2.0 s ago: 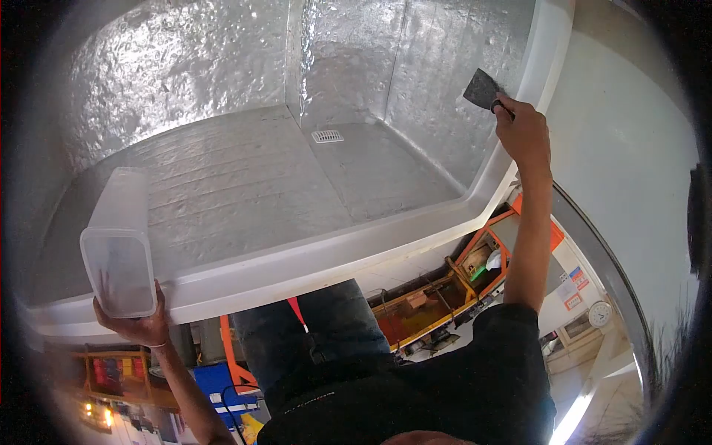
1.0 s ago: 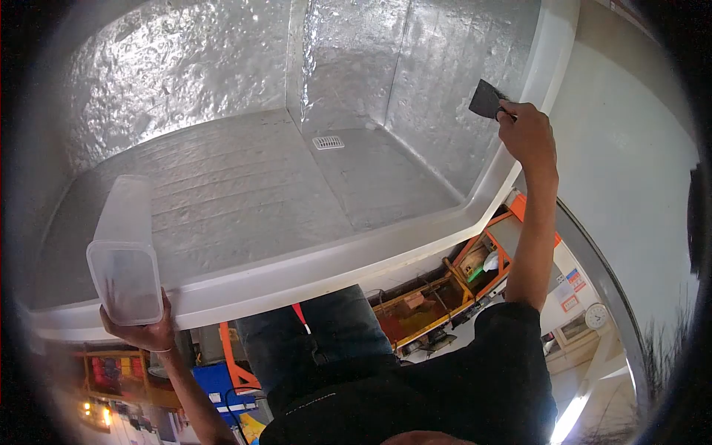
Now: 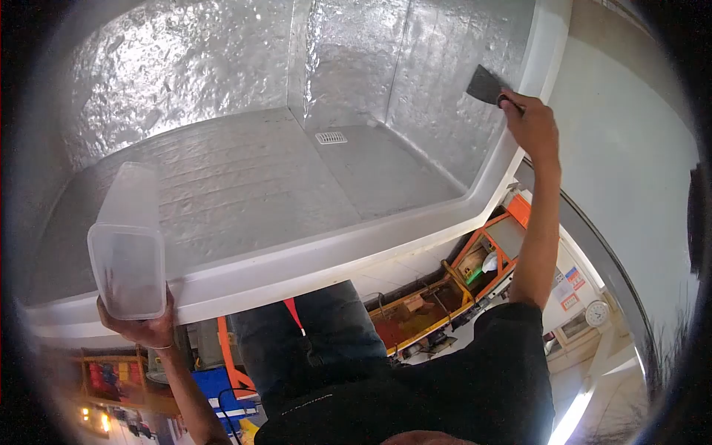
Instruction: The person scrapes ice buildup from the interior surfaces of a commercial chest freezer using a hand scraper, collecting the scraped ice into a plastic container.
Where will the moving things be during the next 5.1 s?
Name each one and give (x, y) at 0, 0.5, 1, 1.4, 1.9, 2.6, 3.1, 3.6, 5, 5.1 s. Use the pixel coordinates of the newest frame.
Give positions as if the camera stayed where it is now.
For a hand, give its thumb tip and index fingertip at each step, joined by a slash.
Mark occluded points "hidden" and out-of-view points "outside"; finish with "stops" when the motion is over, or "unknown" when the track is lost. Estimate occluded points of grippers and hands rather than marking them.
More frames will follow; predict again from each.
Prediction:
black scraper with yellow-accented handle: (489, 89) (480, 86) (495, 98) (475, 91) (446, 46) (442, 61) (397, 40) (417, 57) (389, 90) (389, 90)
translucent plastic container: (128, 245) (126, 242) (125, 242) (124, 241) (125, 241) (125, 243) (126, 242) (126, 244) (188, 125) (252, 93)
left hand: (156, 280)/(99, 291) (158, 279)/(99, 289) (156, 279)/(97, 290) (156, 279)/(98, 290) (156, 279)/(98, 290) (154, 282)/(100, 293) (157, 281)/(97, 292) (156, 284)/(97, 294) (183, 184)/(126, 111) (223, 77)/(192, 55)
right hand: (503, 103)/(502, 93) (493, 97)/(491, 89) (509, 107)/(510, 101) (489, 100)/(488, 94) (470, 68)/(475, 59) (472, 64)/(468, 57) (420, 59)/(418, 49) (425, 90)/(422, 81) (515, 146)/(543, 141) (502, 143)/(538, 137)

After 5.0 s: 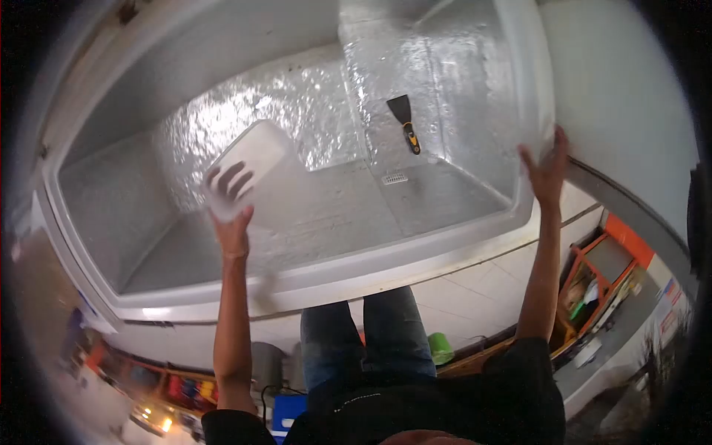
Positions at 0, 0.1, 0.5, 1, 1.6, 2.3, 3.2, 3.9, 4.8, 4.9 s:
translucent plastic container: (256, 172) (298, 151) (405, 140) (390, 98) (438, 108) (443, 83) (427, 63) (435, 61) (424, 92) (423, 94)
left hand: (252, 201)/(221, 166) (272, 145)/(257, 132) (394, 106)/(390, 120) (376, 89)/(360, 109) (430, 101)/(388, 106) (440, 83)/(392, 85) (433, 69)/(386, 68) (437, 63)/(393, 54) (427, 95)/(385, 86) (429, 99)/(388, 91)

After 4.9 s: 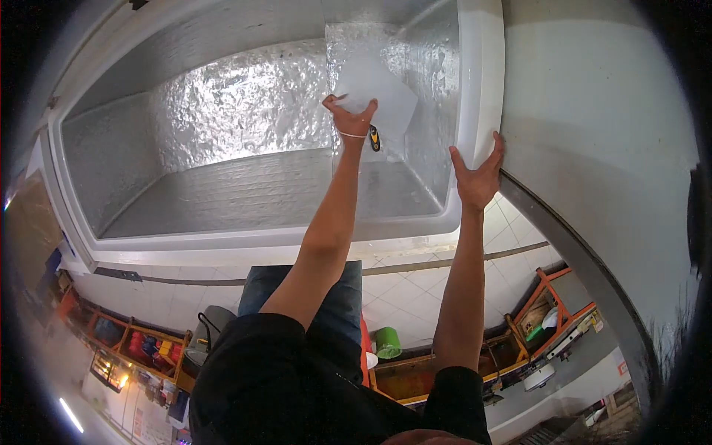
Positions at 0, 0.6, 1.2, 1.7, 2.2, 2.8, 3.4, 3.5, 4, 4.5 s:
translucent plastic container: (375, 98) (397, 141) (384, 135) (379, 139) (368, 145) (368, 138) (368, 163) (358, 161) (343, 177) (339, 174)
left hand: (379, 103)/(343, 93) (385, 129)/(364, 112) (374, 129)/(346, 122) (371, 124)/(335, 131) (354, 131)/(329, 147) (341, 152)/(346, 165) (285, 218)/(270, 216) (289, 215)/(276, 213) (284, 220)/(277, 219) (284, 220)/(277, 217)
right hand: (454, 149)/(497, 133) (454, 149)/(497, 134) (453, 149)/(497, 134) (453, 149)/(497, 134) (451, 148)/(496, 134) (380, 177)/(431, 131) (377, 166)/(342, 132) (377, 171)/(341, 141) (371, 176)/(330, 159) (361, 178)/(324, 157)

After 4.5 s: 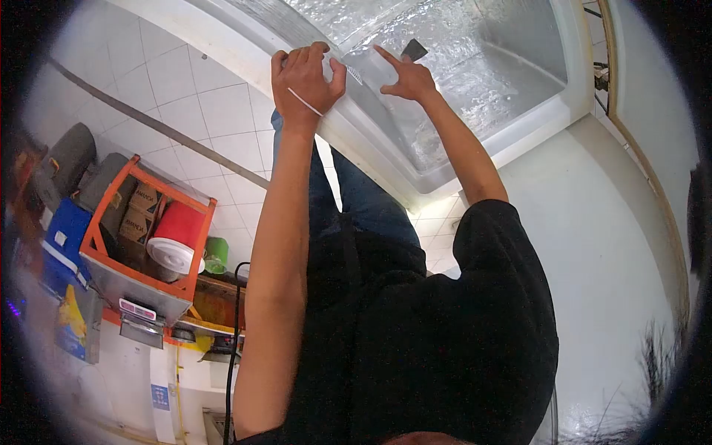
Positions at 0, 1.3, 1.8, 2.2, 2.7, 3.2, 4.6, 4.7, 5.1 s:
translucent plastic container: (370, 72) (370, 85) (384, 67) (412, 86) (430, 94) (437, 113) (431, 95) (426, 87) (400, 75)
right hand: (383, 93)/(376, 49) (383, 106)/(370, 67) (384, 94)/(400, 47) (400, 86)/(440, 71) (423, 89)/(470, 99) (432, 101)/(477, 97) (425, 93)/(467, 82) (420, 93)/(461, 79) (396, 94)/(424, 60)

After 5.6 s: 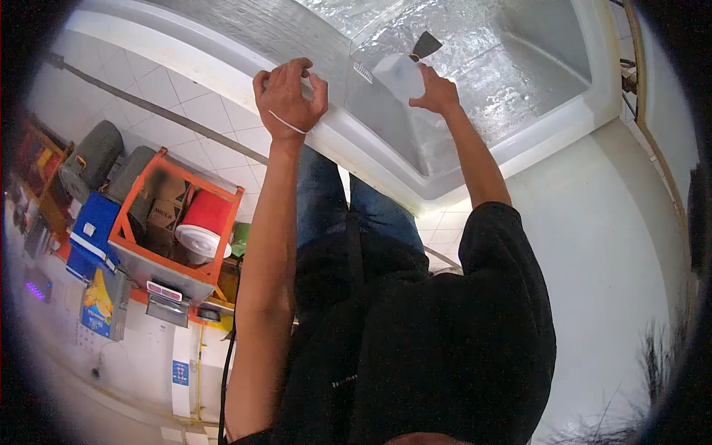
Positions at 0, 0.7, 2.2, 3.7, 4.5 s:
translucent plastic container: (399, 79) (403, 96) (414, 57) (387, 68) (384, 83)
right hand: (413, 104)/(421, 65) (420, 125)/(421, 76) (426, 79)/(417, 37) (405, 96)/(393, 56) (401, 113)/(388, 69)

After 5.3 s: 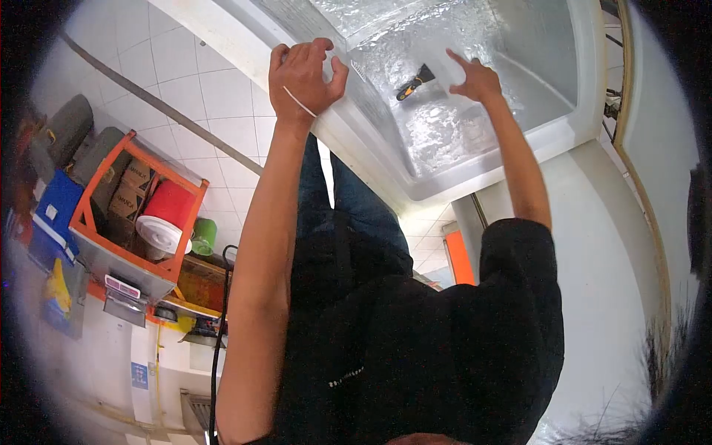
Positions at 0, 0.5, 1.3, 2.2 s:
translucent plastic container: (441, 63) (441, 40) (436, 60) (451, 42)
right hand: (449, 85)/(446, 44) (452, 70)/(446, 32) (446, 83)/(439, 39) (461, 71)/(472, 30)

